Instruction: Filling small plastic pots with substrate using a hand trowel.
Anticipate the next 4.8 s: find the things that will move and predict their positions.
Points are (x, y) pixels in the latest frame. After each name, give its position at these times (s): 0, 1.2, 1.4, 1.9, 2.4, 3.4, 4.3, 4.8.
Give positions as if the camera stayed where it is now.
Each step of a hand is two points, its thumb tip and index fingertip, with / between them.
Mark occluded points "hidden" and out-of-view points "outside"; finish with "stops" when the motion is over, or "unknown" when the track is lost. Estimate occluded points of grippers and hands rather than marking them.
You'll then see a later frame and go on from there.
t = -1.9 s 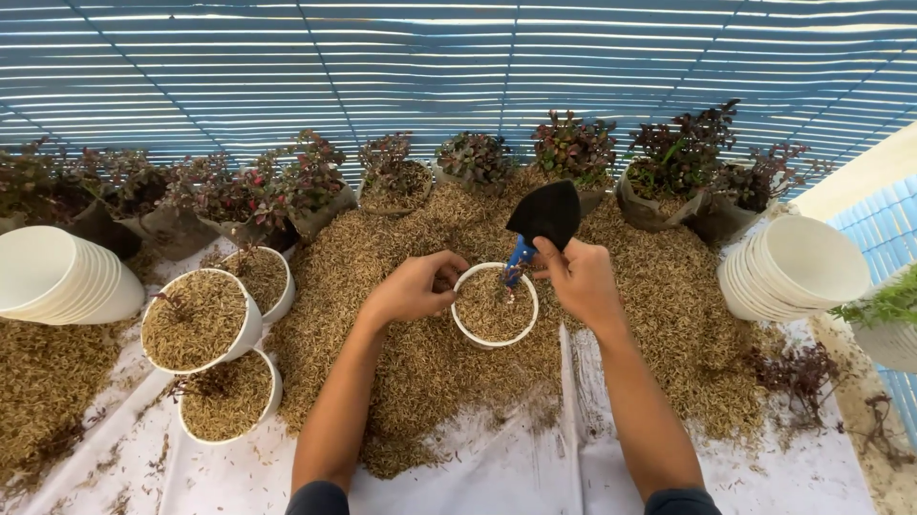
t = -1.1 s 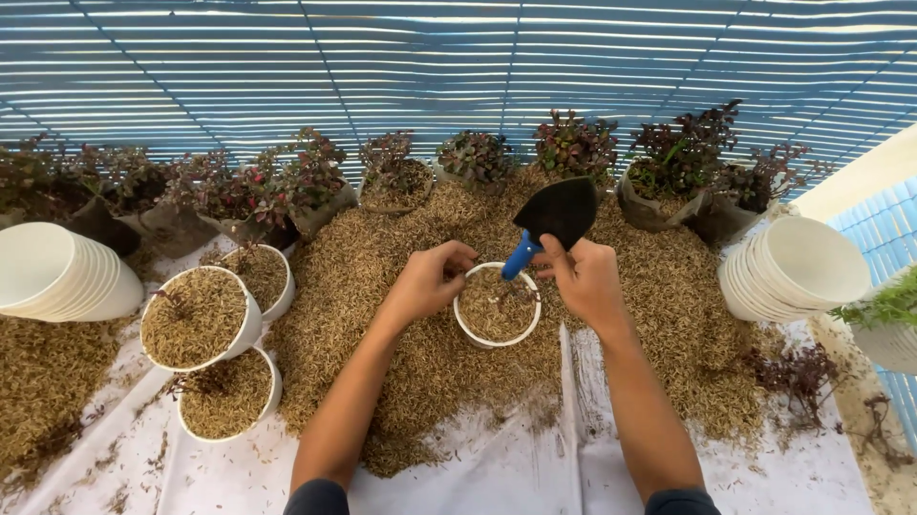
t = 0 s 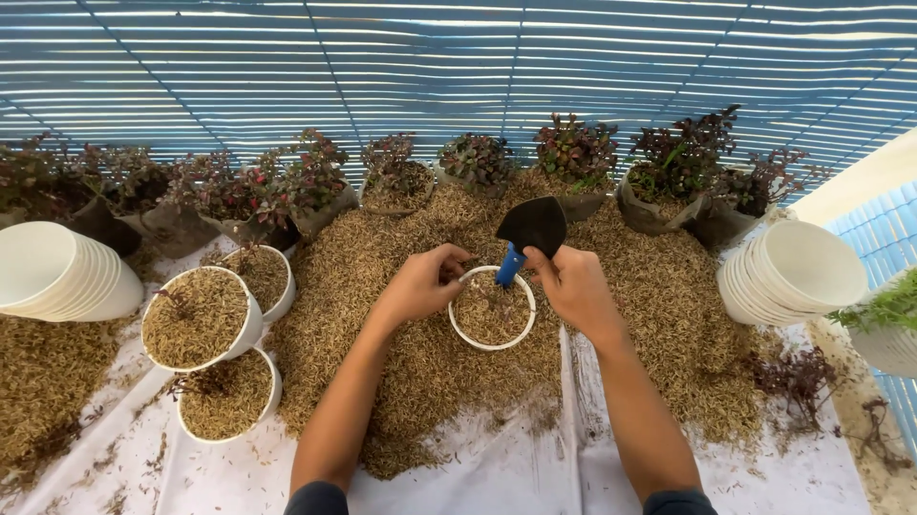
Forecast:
black hand trowel with blue handle: (529, 235) (535, 234) (539, 234) (540, 231) (535, 229) (542, 230) (621, 260) (631, 241)
left hand: (459, 286)/(471, 262) (475, 278)/(485, 263) (466, 285)/(473, 279) (466, 278)/(473, 269) (461, 286)/(465, 269) (462, 290)/(467, 271) (462, 286)/(460, 297) (461, 286)/(455, 305)
right hand: (534, 255)/(528, 252) (539, 255)/(528, 248) (537, 252)/(530, 244) (532, 249)/(525, 240) (528, 245)/(519, 239) (531, 245)/(523, 244) (641, 256)/(644, 255) (635, 245)/(659, 250)

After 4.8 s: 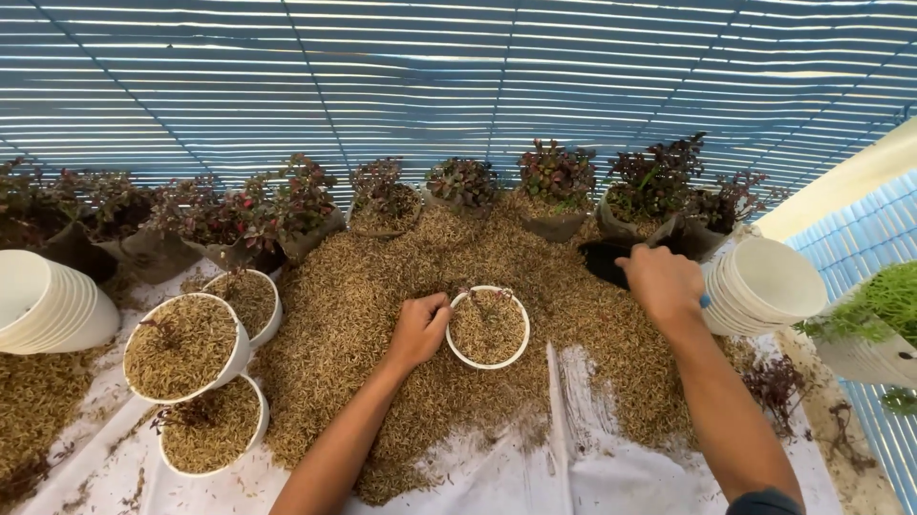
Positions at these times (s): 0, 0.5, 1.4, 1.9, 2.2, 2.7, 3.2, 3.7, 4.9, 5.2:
black hand trowel with blue handle: (613, 263) (590, 286) (550, 277) (557, 289) (546, 295) (528, 288) (605, 305) (540, 280) (535, 292) (530, 289)
left hand: (451, 310)/(445, 329) (449, 314)/(441, 334) (447, 314)/(441, 329) (448, 322)/(441, 328) (445, 317)/(445, 321) (448, 316)/(455, 306) (443, 317)/(453, 299) (444, 312)/(449, 308) (445, 314)/(450, 292) (446, 314)/(452, 292)
right hand: (617, 268)/(639, 271) (590, 281)/(614, 302) (539, 276)/(561, 290) (555, 284)/(576, 301) (547, 290)/(571, 292) (531, 284)/(555, 275) (609, 304)/(641, 319) (538, 278)/(560, 290) (538, 287)/(557, 293) (530, 286)/(552, 284)

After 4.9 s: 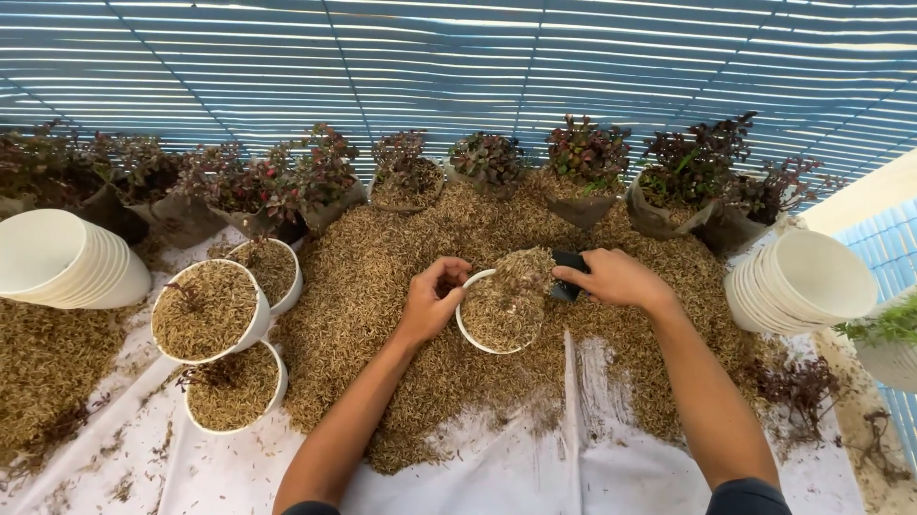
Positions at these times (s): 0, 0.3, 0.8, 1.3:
black hand trowel with blue handle: (557, 275) (552, 272) (631, 272) (613, 280)
right hand: (560, 270)/(580, 277) (552, 268)/(576, 268) (636, 278)/(669, 283) (617, 281)/(643, 284)

